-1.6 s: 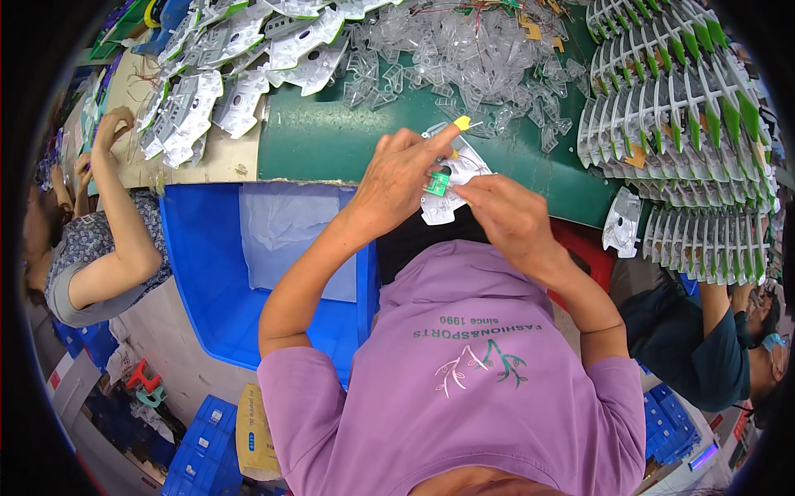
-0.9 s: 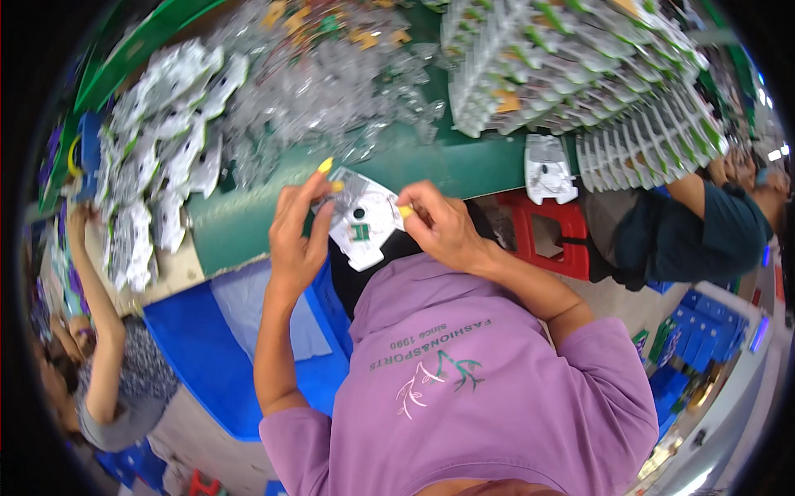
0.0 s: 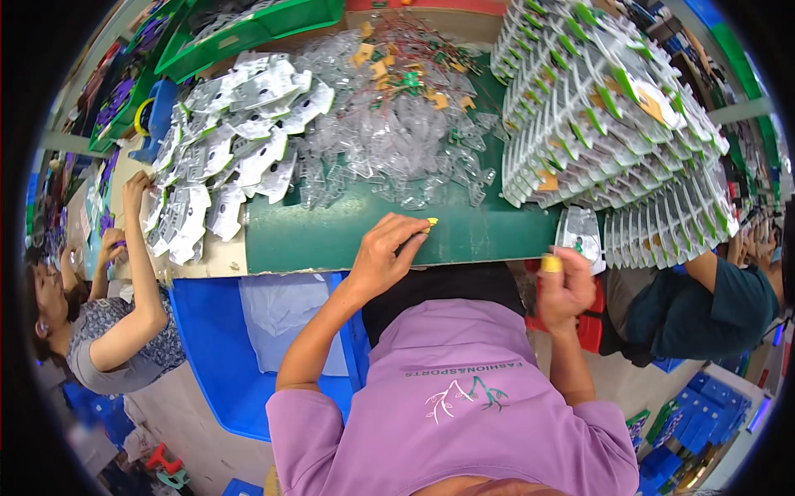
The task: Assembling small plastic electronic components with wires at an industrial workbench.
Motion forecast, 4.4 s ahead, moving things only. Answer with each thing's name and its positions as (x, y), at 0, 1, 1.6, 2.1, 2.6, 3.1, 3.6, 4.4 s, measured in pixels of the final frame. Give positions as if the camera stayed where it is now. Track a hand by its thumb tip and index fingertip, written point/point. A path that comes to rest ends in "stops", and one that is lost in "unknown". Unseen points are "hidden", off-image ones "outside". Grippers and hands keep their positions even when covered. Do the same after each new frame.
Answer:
small wired circuit board: hidden hidden (414, 96) (389, 102) (378, 152) (383, 162) (346, 194) (408, 200)
left hand: (422, 238)/(427, 225) (395, 239)/(397, 229) (401, 225)/(404, 213) (390, 194)/(386, 174) (361, 161)/(355, 142) (379, 175)/(371, 158) (312, 215)/(320, 190) (360, 283)/(358, 268)
right hand: (546, 257)/(555, 246) (421, 70)/(417, 54) (436, 53)/(428, 25) (397, 102)/(389, 96) (399, 160)/(385, 147) (399, 172)/(391, 163) (353, 192)/(348, 189) (422, 203)/(418, 193)

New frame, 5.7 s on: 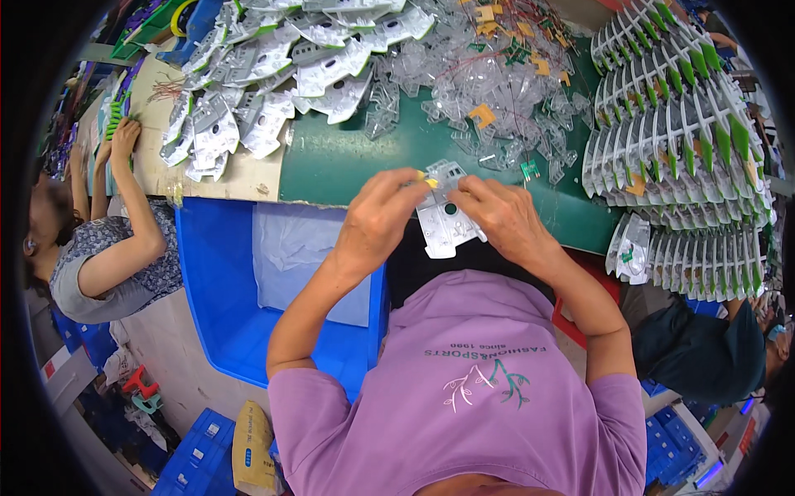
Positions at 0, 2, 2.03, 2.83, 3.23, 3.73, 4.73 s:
white plastic shell: (447, 211) (460, 212) (463, 212) (625, 246) (641, 252) stops
small wired circuit board: (452, 192) (444, 230) (448, 229) (626, 245) (645, 255) hidden hidden
small wired circuit board: (529, 170) (529, 170) (529, 170) (529, 170) (529, 170) (527, 101) (514, 155)
left hand: (413, 202)/(421, 187) (435, 200)/(456, 159) (435, 200)/(456, 159) (490, 213)/(504, 196) (476, 214)/(488, 203) (450, 205)/(457, 195) (476, 153)/(477, 133)
right hand: (472, 209)/(460, 197) (500, 236)/(498, 224) (500, 234)/(500, 221) (636, 279)/(643, 274) (591, 246)/(601, 238) (522, 91)/(524, 87) (502, 158)/(500, 139)

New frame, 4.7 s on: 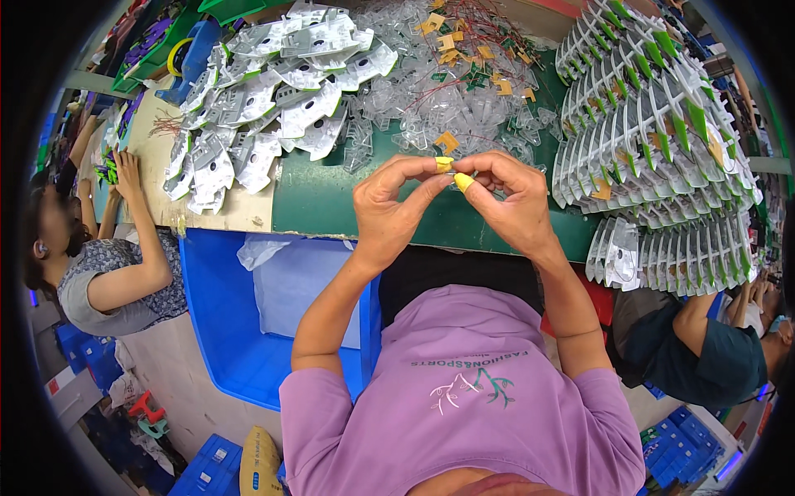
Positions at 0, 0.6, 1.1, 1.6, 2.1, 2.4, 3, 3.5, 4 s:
white plastic shell: hidden hidden (193, 95) (189, 102) (400, 226) (402, 233) (407, 233) stops
small wired circuit board: (478, 177) (423, 204) (447, 196) (456, 219) (478, 216) (491, 214) (491, 213) hidden hidden
clear plastic insert: hidden hidden hidden (357, 152) (357, 152) (357, 152) (351, 191) (402, 205) (405, 205)
left hand: (440, 180)/(438, 161) (418, 208)/(430, 183) (209, 102)/(202, 89) (216, 128)/(210, 116) (416, 263)/(410, 244) (399, 239)/(394, 222) (355, 219)/(356, 205) (387, 235)/(397, 216) (399, 234)/(402, 221)
right hand: (464, 182)/(460, 164) (431, 207)/(420, 197) (456, 212)/(454, 206) (466, 230)/(463, 221) (426, 224)/(428, 217) (428, 235)/(425, 228) (438, 234)/(425, 224) (436, 227)/(421, 217) (434, 220)/(428, 212)

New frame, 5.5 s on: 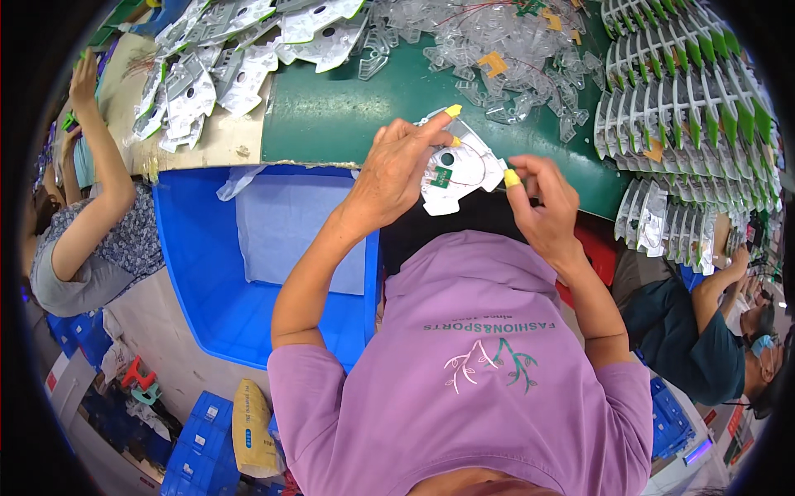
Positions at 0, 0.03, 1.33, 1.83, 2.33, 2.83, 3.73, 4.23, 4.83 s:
white plastic shell: (457, 162) (460, 161) (661, 225) stops
white plastic shell: hidden hidden hidden hidden hidden hidden (137, 93) (139, 81) (449, 160)
small wired circuit board: (441, 177) (444, 177) (655, 232) stops
small wired circuit board: (492, 64) (492, 64) (492, 64) (554, 162) (553, 214) (511, 143) (487, 118) (500, 138) (515, 152)
left hand: (427, 152)/(452, 111) (429, 152)/(455, 111) (453, 150)/(458, 136) (448, 139)/(451, 118) (516, 152)/(521, 141) (499, 145)/(500, 124) (203, 82)/(184, 63) (152, 90)/(146, 84) (442, 203)/(448, 184)
right hand: (506, 187)/(503, 170) (513, 183)/(512, 165) (555, 135)/(564, 111) (564, 138)/(548, 110) (561, 193)/(538, 187) (521, 156)/(519, 143) (492, 127)/(492, 120) (510, 153)/(507, 147) (479, 167)/(479, 156)

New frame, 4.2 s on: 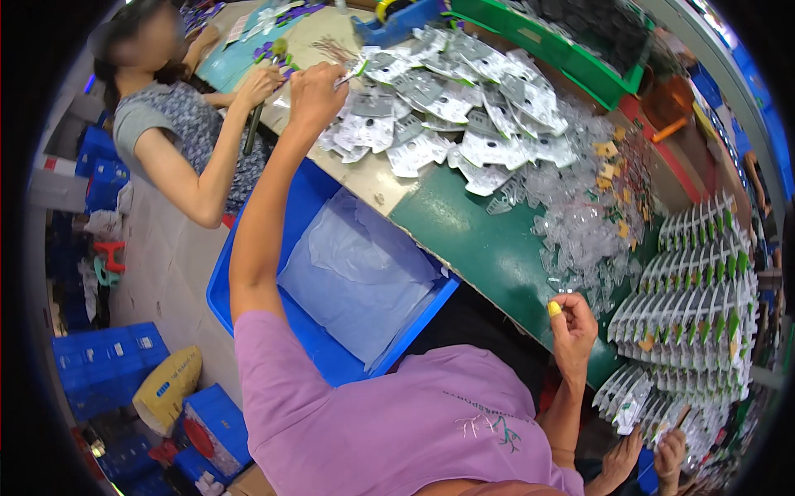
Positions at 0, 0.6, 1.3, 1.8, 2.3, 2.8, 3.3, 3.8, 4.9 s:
white plastic shell: (349, 72) (513, 294) (502, 307) (525, 295) (518, 303) (522, 304) (524, 304) (526, 310) (636, 397)
small wired circuit board: (551, 295) (558, 310) (564, 326) hidden hidden hidden (517, 321) (510, 319) (629, 400)
clear plastic insert: hidden (503, 199) (498, 199) (534, 267) (529, 279) (538, 279) (532, 277) (531, 282) hidden
left hand: (345, 85)/(344, 75) (486, 322)/(500, 310) (491, 220)/(498, 204) (499, 280)/(517, 271) (498, 296)/(515, 285) (503, 294)/(540, 276) (509, 291)/(541, 270) (499, 278)/(523, 264) (537, 304)/(547, 299)
right hand: (552, 308)/(553, 303) (528, 308)/(533, 301) (514, 319)/(511, 308) (536, 301)/(534, 285) (531, 302)/(537, 296) (531, 323)/(536, 308) (516, 332)/(520, 319) (529, 328)/(541, 317) (643, 452)/(650, 448)

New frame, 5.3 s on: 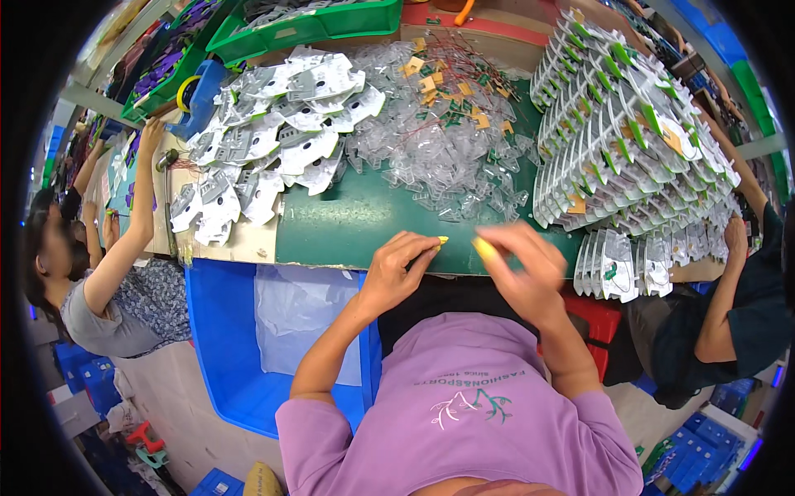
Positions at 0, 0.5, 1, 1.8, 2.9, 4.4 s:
small wired circuit board: hidden (443, 111) (448, 147) (443, 176) (388, 167) (400, 233)
left hand: (432, 253)/(436, 243) (400, 254)/(403, 243) (397, 228)/(400, 215) (370, 184)/(364, 166) (377, 176)/(369, 161) (257, 235)/(246, 212)
right hand: (480, 246)/(483, 232) (453, 105)/(447, 96) (454, 155)/(454, 152) (469, 179)/(459, 165) (400, 171)/(390, 160) (406, 243)/(404, 238)

